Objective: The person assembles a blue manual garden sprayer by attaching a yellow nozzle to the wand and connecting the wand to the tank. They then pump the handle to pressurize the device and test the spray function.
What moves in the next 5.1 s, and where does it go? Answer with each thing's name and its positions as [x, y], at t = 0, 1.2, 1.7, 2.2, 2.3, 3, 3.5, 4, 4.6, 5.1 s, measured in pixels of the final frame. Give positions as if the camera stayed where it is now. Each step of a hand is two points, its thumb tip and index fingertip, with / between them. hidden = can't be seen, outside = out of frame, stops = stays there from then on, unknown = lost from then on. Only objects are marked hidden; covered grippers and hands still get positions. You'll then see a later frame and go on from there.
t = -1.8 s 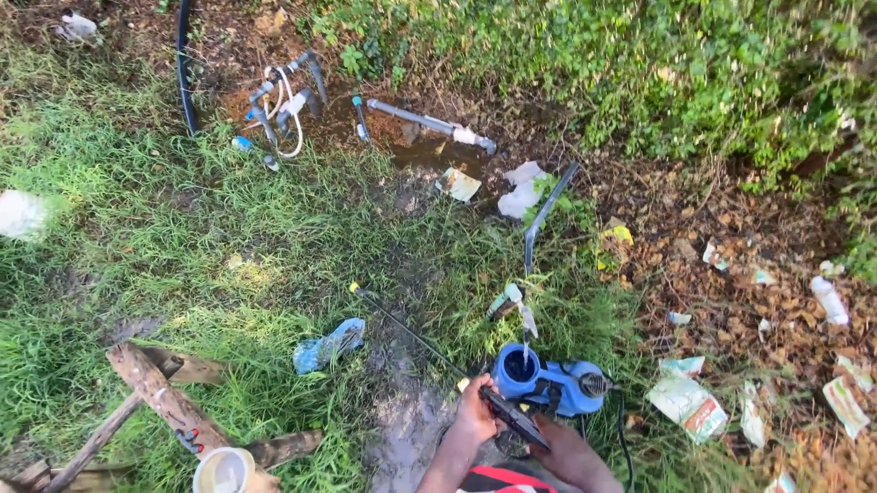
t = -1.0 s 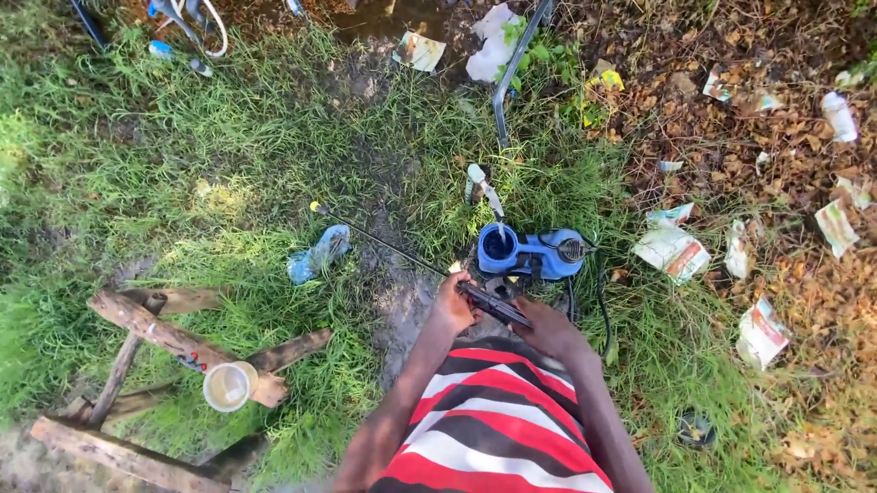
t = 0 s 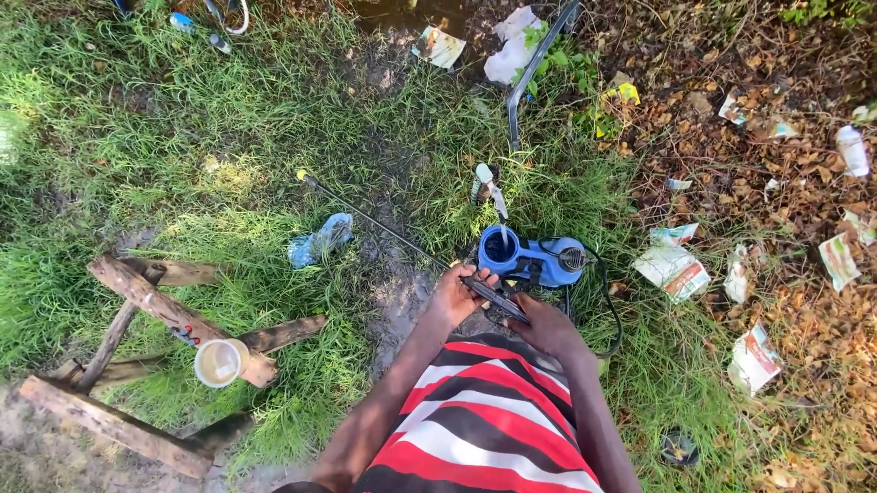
black spray wand with yellow nozzle: [417, 248] [409, 234] [400, 233] [408, 234] [410, 239] [409, 240] [415, 256] [416, 256] [468, 268] [410, 251]
right hand: [509, 324]/[511, 303] [489, 298]/[497, 294] unknown

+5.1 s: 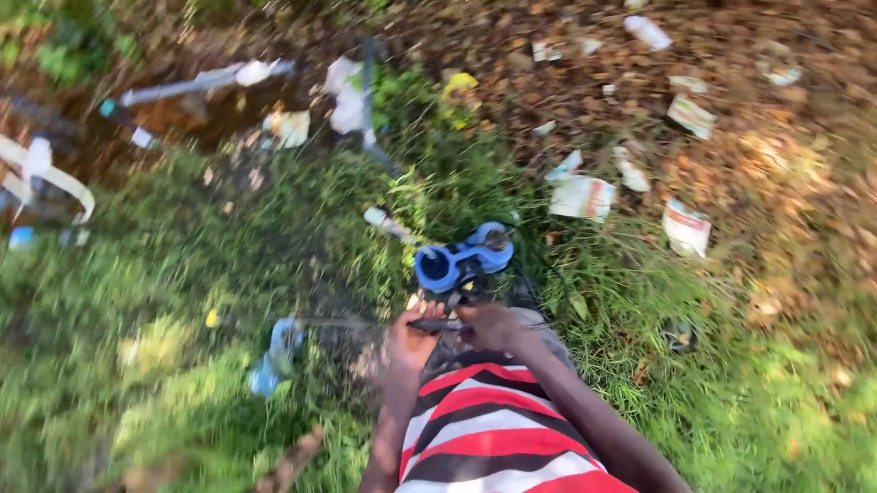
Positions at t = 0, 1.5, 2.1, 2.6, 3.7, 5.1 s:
black spray wand with yellow nozzle: [349, 323] [360, 310] [362, 314] [364, 315] [363, 312] [391, 320]

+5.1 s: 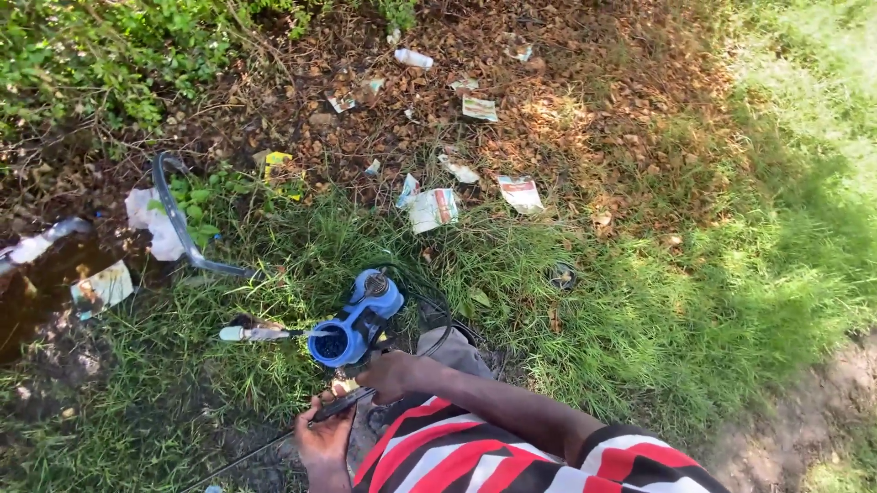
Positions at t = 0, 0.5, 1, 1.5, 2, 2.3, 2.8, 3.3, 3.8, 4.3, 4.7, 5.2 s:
black spray wand with yellow nozzle: [293, 433] [256, 450] [260, 454] [260, 457] [283, 460] [291, 473] outside outside [297, 491] [297, 488] [299, 486] [303, 478]
left hand: [314, 410]/[313, 401] [320, 405]/[325, 398] [318, 410]/[323, 403] [322, 410]/[323, 403] [322, 420]/[321, 413] [322, 433]/[321, 427] [321, 453]/[318, 448] [320, 453]/[316, 448] [321, 452]/[317, 447] [322, 448]/[320, 442] [324, 443]/[323, 438] [329, 436]/[329, 430]
right hand: [375, 405]/[374, 389] [378, 404]/[377, 392] [381, 411]/[371, 392] [379, 416]/[370, 398] [356, 401]/[355, 371] [369, 357]/[370, 336] [383, 358]/[377, 343] [389, 352]/[383, 335] [394, 347]/[387, 331] [393, 349]/[392, 332] [392, 353]/[386, 338] [389, 361]/[383, 347]

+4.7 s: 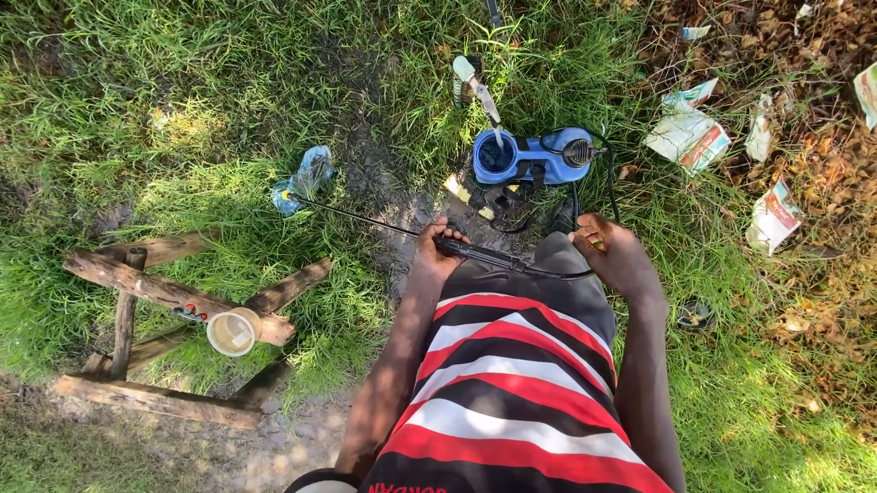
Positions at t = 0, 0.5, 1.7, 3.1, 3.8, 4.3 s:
black spray wand with yellow nozzle: [404, 230] [410, 228] [409, 224] [431, 220] [461, 226] [443, 234]
left hand: [444, 225]/[445, 220] [451, 224]/[452, 219] [449, 221]/[450, 215] [460, 220]/[461, 218] [490, 227]/[494, 228] [469, 233]/[476, 233]
right hand: [580, 242]/[586, 224] [572, 245]/[576, 227] [563, 245]/[568, 225] [528, 192]/[536, 175] [477, 96]/[480, 71] [480, 108]/[483, 90]

